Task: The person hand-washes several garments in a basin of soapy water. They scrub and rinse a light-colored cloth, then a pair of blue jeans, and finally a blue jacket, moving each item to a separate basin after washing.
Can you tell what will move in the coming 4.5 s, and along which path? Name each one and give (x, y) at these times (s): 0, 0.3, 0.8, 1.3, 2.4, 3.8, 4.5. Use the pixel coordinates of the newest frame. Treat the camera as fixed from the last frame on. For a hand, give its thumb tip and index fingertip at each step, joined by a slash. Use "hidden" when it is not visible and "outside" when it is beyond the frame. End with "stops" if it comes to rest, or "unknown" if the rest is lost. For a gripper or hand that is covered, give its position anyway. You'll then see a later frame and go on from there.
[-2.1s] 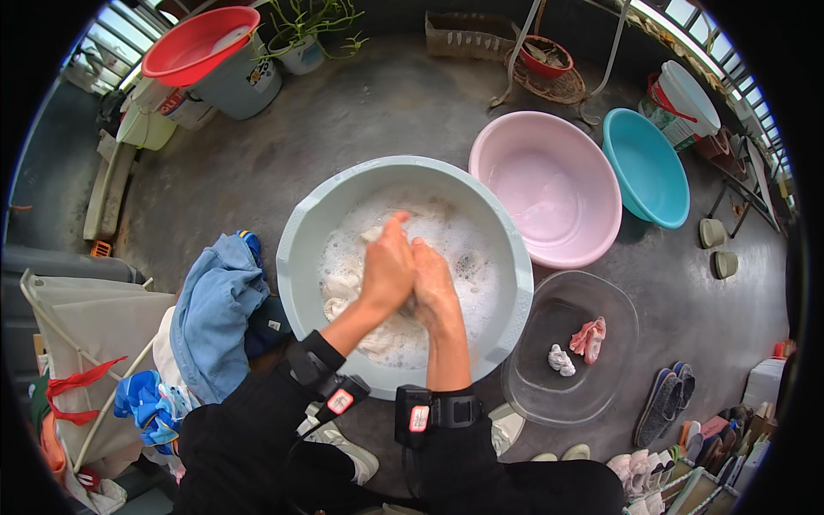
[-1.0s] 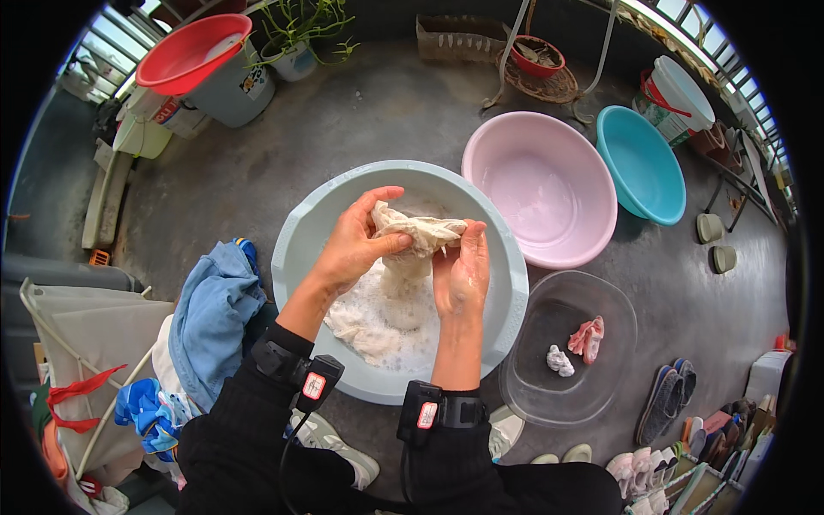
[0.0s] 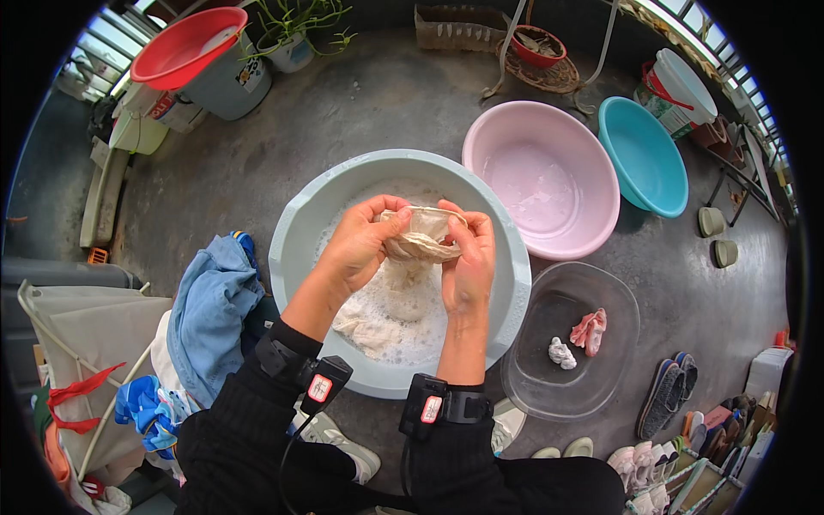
cream-colored cloth: (415, 255) (412, 257) (413, 255) (415, 249) (405, 246) (380, 302) (377, 314)
left hand: (404, 207)/(409, 208) (405, 207)/(412, 210) (412, 243)/(408, 235) (403, 218)/(413, 206) (374, 207)/(372, 186) (391, 248)/(394, 235) (370, 244)/(369, 220)
right hand: (455, 218)/(458, 212) (445, 214)/(433, 216) (459, 229)/(458, 224) (453, 235)/(461, 201) (447, 228)/(452, 226) (397, 233)/(369, 251) (392, 225)/(381, 250)

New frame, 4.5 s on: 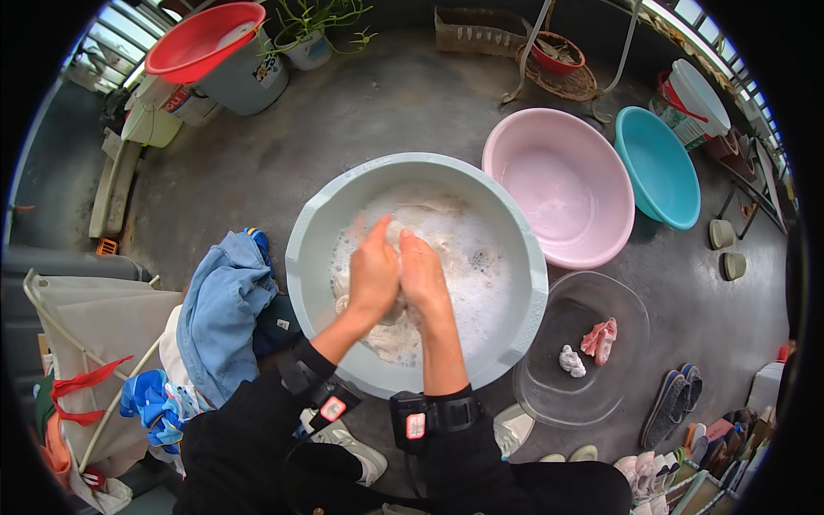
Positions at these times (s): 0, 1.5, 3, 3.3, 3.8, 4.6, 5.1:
cream-colored cloth: (394, 317) (431, 245) (428, 253) (420, 255) (430, 254) (432, 249) (363, 298)
left hand: (390, 247)/(389, 222) (423, 222)/(427, 205) (395, 198)/(408, 189) (397, 202)/(405, 177) (402, 214)/(408, 215) (395, 199)/(407, 208) (425, 230)/(420, 261)
right hand: (412, 229)/(399, 253) (489, 218)/(458, 199) (453, 223)/(447, 214) (432, 231)/(431, 224) (455, 225)/(471, 207) (473, 218)/(467, 212) (438, 213)/(413, 238)

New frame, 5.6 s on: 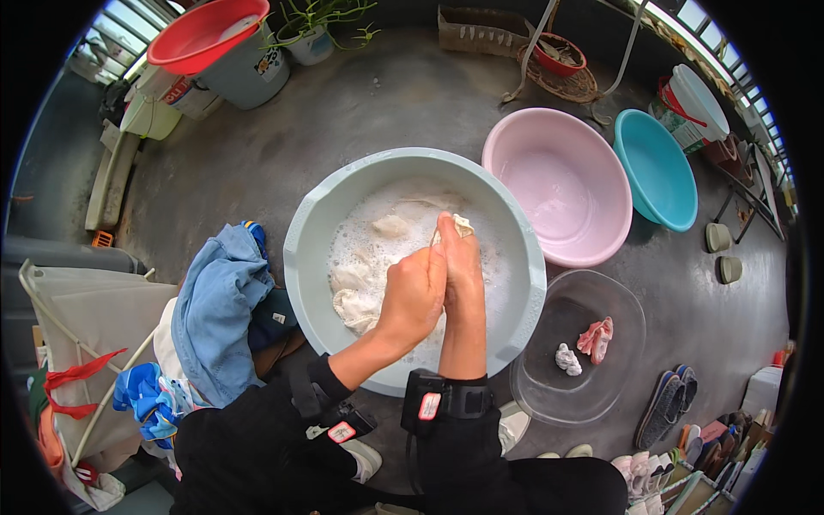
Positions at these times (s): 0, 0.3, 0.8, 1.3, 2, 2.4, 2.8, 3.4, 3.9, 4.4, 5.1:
cream-colored cloth: (364, 286) (361, 285) (359, 286) (360, 283) (353, 285) (388, 294) (408, 255) (412, 240) (419, 249) (393, 223) (395, 263)
left hand: (422, 228)/(419, 254) (416, 223)/(411, 254) (420, 225)/(412, 253) (421, 219)/(414, 252) (417, 217)/(411, 250) (400, 206)/(400, 236) (373, 182)/(386, 211) (352, 165)/(377, 181) (429, 216)/(427, 211) (365, 143)/(390, 152) (379, 285)/(383, 253)
right hand: (437, 216)/(409, 241) (430, 220)/(411, 244) (420, 223)/(399, 249) (431, 214)/(406, 241) (425, 212)/(402, 234) (409, 213)/(396, 233) (458, 211)/(430, 210) (441, 223)/(448, 203) (449, 241)/(452, 183) (401, 277)/(407, 235) (397, 289)/(407, 245)

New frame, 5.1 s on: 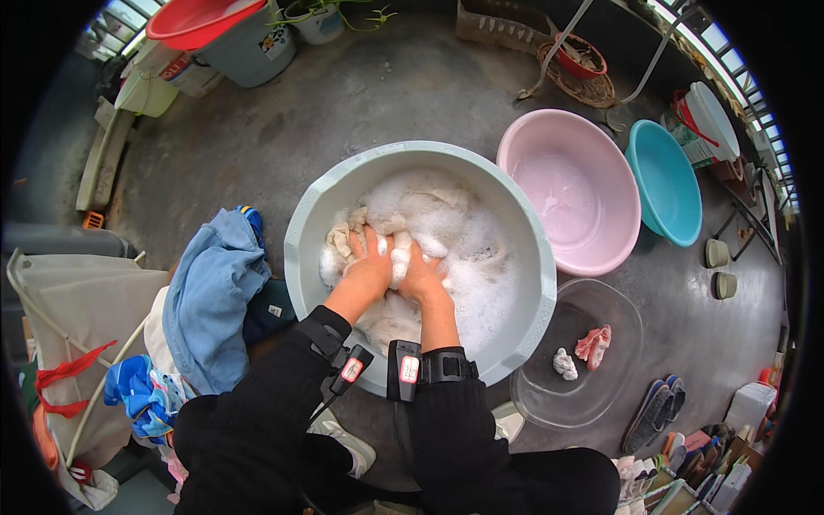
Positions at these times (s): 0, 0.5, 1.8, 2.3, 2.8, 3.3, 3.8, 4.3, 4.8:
cream-colored cloth: (398, 257) (397, 282) (456, 353) (455, 341) (442, 317) (429, 339) (431, 345) (471, 373) (447, 371)
left hand: (380, 278)/(385, 246) (372, 302)/(389, 282) (384, 303)/(431, 297) (374, 300)/(415, 306) (358, 294)/(409, 285) (330, 280)/(403, 285) (411, 372)/(376, 313) (501, 480)/(513, 489) (478, 416)/(465, 417)
right hand: (399, 285)/(411, 239) (386, 325)/(423, 254) (536, 298)/(499, 282) (550, 294)/(503, 261) (557, 283)/(493, 241) (560, 258)/(487, 232) (486, 222)/(427, 238) (417, 359)/(407, 331) (406, 329)/(413, 324)

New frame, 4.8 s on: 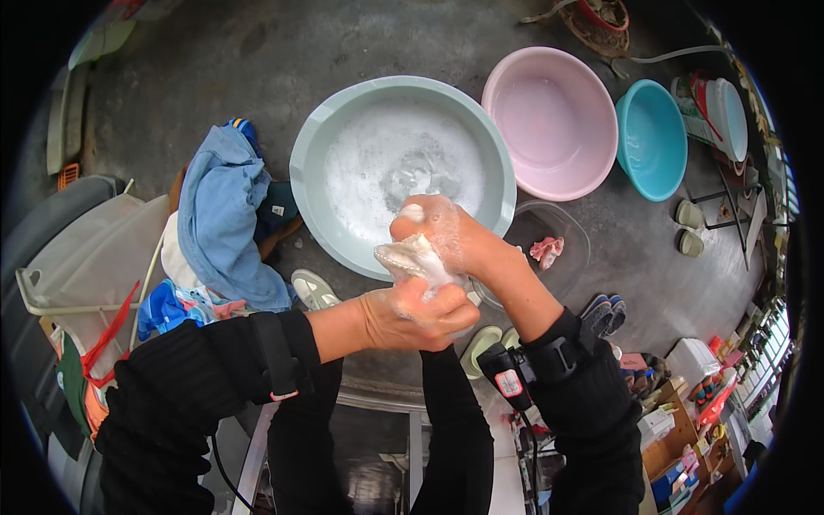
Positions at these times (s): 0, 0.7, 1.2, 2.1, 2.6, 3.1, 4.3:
cream-colored cloth: (422, 261) (523, 229) (562, 114) stops
light blue jeans: (225, 219) (225, 219) (225, 219) (189, 323) (254, 344) (285, 400) (344, 318)
left hand: (439, 312)/(431, 313) (491, 315)/(533, 274) (255, 260)/(218, 251) (119, 389)/(130, 364) (182, 386)/(204, 354) (201, 411)/(234, 374) (192, 355)/(213, 351)
right hand: (397, 253)/(401, 244) (566, 212)/(528, 187) (542, 181)/(540, 180) (284, 306)/(263, 286) (324, 413)/(321, 388) outside (448, 408)/(468, 385)

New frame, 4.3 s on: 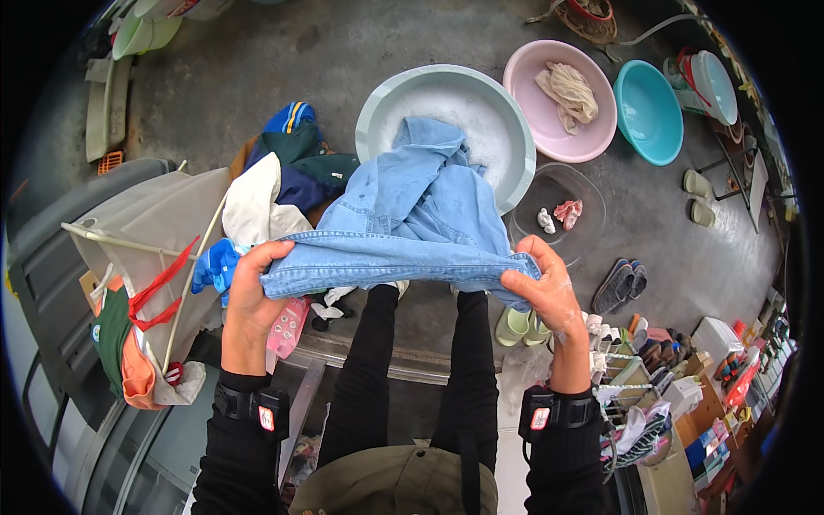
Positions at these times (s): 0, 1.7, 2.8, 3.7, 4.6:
light blue jeans: (412, 225) (439, 177) (441, 187) (440, 170) (443, 164)
left hand: (283, 243)/(302, 241) (400, 135)/(391, 126) (430, 152)/(442, 128) (426, 168)/(426, 169) (442, 125)/(458, 114)
right hand: (503, 272)/(515, 263) (484, 146)/(497, 133) (448, 225)/(448, 193) (454, 170)/(460, 169) (473, 152)/(472, 145)

